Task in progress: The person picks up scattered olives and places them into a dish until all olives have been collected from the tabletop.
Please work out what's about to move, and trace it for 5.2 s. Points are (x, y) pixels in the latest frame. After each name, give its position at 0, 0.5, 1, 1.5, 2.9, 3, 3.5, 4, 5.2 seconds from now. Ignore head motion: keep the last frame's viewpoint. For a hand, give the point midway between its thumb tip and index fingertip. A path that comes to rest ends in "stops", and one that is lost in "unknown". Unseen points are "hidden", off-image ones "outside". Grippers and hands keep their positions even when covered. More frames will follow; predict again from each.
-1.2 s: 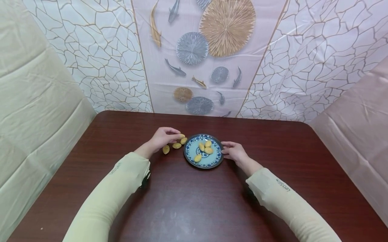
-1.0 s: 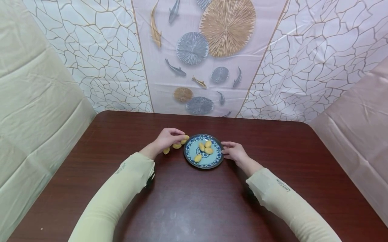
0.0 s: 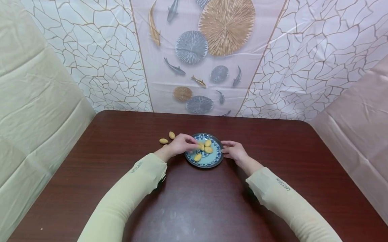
yellow olive: (166, 149) (166, 149) (166, 149) (166, 149) (166, 150) (166, 150) (166, 150) (169, 146) (191, 143)
left hand: (203, 146) (206, 150) (206, 148) (191, 134) (172, 147) (172, 148) (171, 147) (175, 144) (195, 141)

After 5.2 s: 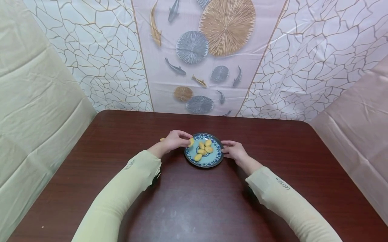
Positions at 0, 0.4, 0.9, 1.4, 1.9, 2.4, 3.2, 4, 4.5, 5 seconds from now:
yellow olive: (191, 143) (195, 144) (198, 147) stops
yellow olive: (162, 140) (162, 140) (162, 140) (162, 140) (162, 140) (162, 140) (164, 140) (172, 134) (181, 135) (190, 137)
left hand: (196, 141) (199, 141) (202, 145) (198, 136) (180, 127) (174, 132) (170, 140) (176, 133) (185, 134) (193, 136)

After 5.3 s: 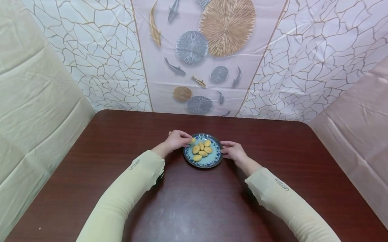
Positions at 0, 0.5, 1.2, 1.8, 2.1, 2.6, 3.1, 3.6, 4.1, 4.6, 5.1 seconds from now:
yellow olive: (176, 145) (176, 145) (176, 145) (176, 145) (176, 145) (177, 145) (177, 145) (177, 140) (180, 137) (186, 135) (193, 136)
left hand: (196, 139) (198, 142) (193, 137) (180, 130) (180, 135) (181, 144) (180, 144) (180, 139) (183, 136) (189, 134) (196, 135)

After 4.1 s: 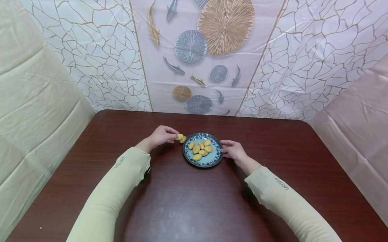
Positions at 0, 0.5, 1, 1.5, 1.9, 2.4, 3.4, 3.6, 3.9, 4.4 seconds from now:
yellow olive: (179, 136) (186, 135) (193, 135) (197, 137) stops
left hand: (183, 135) (189, 133) (196, 134) (200, 136) (201, 138) (197, 132) (177, 129) stops

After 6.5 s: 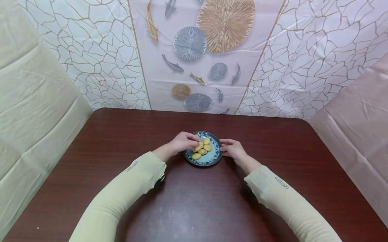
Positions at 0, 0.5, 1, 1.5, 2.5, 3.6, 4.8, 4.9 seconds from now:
yellow olive: (199, 145) (206, 152) (205, 158) stops
yellow olive: (182, 138) (182, 138) (182, 138) (182, 138) (182, 139) (181, 135) (197, 137) (198, 139)
left hand: (204, 143) (211, 149) (212, 152) (204, 136) (187, 134) (185, 132) (200, 135) (202, 136)

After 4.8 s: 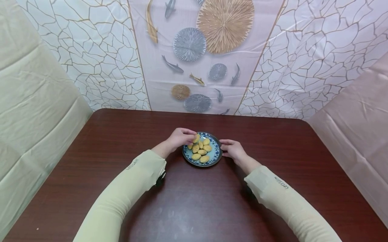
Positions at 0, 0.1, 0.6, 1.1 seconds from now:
yellow olive: (196, 138) (198, 139) (206, 145) (210, 152)
left hand: (200, 135) (202, 137) (211, 143) (214, 149)

